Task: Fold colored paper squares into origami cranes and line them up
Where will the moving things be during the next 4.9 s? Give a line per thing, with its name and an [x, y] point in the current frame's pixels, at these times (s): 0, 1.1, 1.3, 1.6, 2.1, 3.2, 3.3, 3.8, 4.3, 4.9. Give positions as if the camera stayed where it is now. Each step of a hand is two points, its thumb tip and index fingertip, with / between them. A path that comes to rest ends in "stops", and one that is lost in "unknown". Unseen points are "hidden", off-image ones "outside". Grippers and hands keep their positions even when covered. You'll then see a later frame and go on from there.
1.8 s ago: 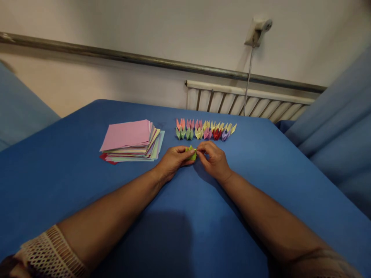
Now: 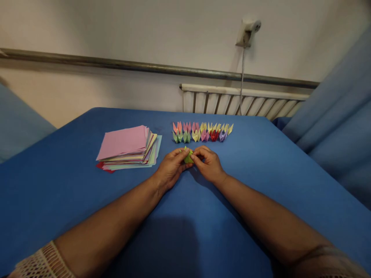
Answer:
right hand: [193, 156]/[192, 160] [192, 156]/[194, 157] [194, 154]/[195, 158] [195, 153]/[194, 158] [195, 152]/[195, 158] [192, 155]/[195, 156] [193, 153]/[196, 155] [196, 151]/[198, 150] stops

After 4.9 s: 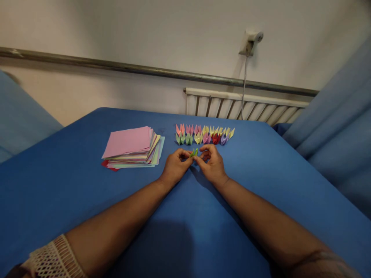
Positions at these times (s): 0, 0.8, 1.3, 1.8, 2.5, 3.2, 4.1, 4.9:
left hand: [195, 158]/[189, 158] [197, 157]/[194, 149] [194, 159]/[191, 158] [191, 160]/[191, 161] [192, 161]/[191, 162] [187, 160]/[188, 162] [186, 161]/[185, 161] [188, 154]/[189, 148]
right hand: [195, 157]/[200, 150] [199, 155]/[198, 155] [196, 159]/[196, 159] [197, 159]/[197, 160] [197, 162]/[198, 165] [200, 158]/[200, 161] [202, 161]/[201, 162] [197, 160]/[198, 160]

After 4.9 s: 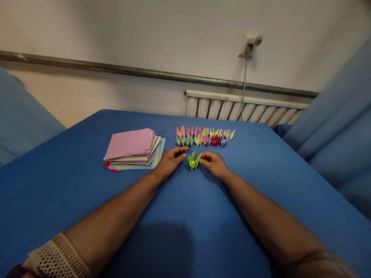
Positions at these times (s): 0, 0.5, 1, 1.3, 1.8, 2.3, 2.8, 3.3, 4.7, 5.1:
lime green origami crane: [194, 162] [190, 171] [189, 170] [189, 171] [192, 164] [198, 164] [229, 146] [231, 140] stops
left hand: [188, 156]/[190, 150] [193, 161]/[189, 163] [194, 159]/[192, 162] [194, 160]/[190, 164] [188, 150]/[190, 152] [190, 156]/[190, 156] stops
right hand: [198, 161]/[198, 161] [195, 167]/[195, 167] [194, 168]/[195, 168] [193, 168]/[195, 168] [197, 164]/[197, 164] [200, 164]/[201, 164] [230, 148]/[229, 148] [233, 141]/[232, 141] [233, 141]/[231, 139] [240, 143]/[240, 141]

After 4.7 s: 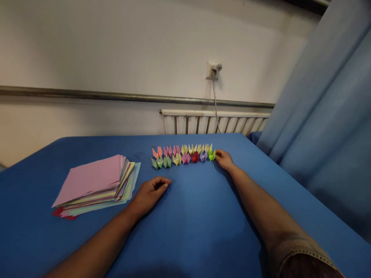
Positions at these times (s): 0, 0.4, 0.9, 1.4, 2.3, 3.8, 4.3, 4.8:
right hand: [214, 157]/[212, 155] [221, 157]/[221, 155] [214, 160]/[214, 158] [214, 158]/[213, 159] [215, 159]/[213, 159] [215, 160]/[213, 159] [204, 174]/[203, 170] [170, 196]/[166, 193]

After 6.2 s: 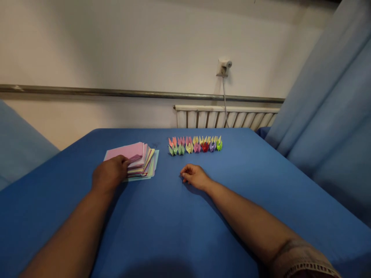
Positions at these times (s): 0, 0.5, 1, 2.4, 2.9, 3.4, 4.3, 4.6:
pink paper square: [126, 152] [170, 155] [191, 165] [186, 168] [191, 163] [192, 165] [193, 165] [188, 165]
left hand: [130, 161]/[127, 164] [168, 171]/[174, 170] [176, 175]/[180, 173] [180, 174]/[181, 172] [182, 168]/[178, 171] [180, 170]/[181, 166] [183, 172]/[183, 169] [183, 171]/[180, 159]
right hand: [182, 175]/[182, 174] [196, 154]/[183, 164] [201, 164]/[203, 163] [199, 175]/[198, 172] [203, 166]/[206, 166] [200, 169]/[205, 166] [201, 171]/[202, 169] [200, 172]/[199, 171]

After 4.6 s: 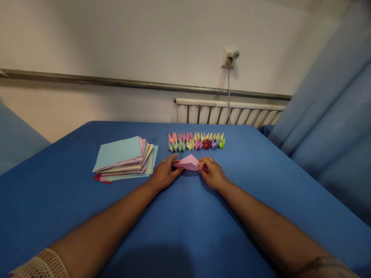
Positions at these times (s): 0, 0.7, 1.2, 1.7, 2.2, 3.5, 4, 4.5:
pink paper square: [189, 163] [190, 166] [190, 165] [187, 164] [195, 166] stops
left hand: [183, 169]/[180, 156] [181, 170]/[179, 160] [182, 170]/[180, 163] [182, 168]/[179, 154] [186, 170]/[187, 171] [185, 168]/[183, 171] stops
right hand: [201, 170]/[200, 170] [199, 169]/[205, 164] [199, 170]/[204, 166] [199, 168]/[201, 169] [200, 165]/[200, 168] [202, 163]/[203, 167] stops

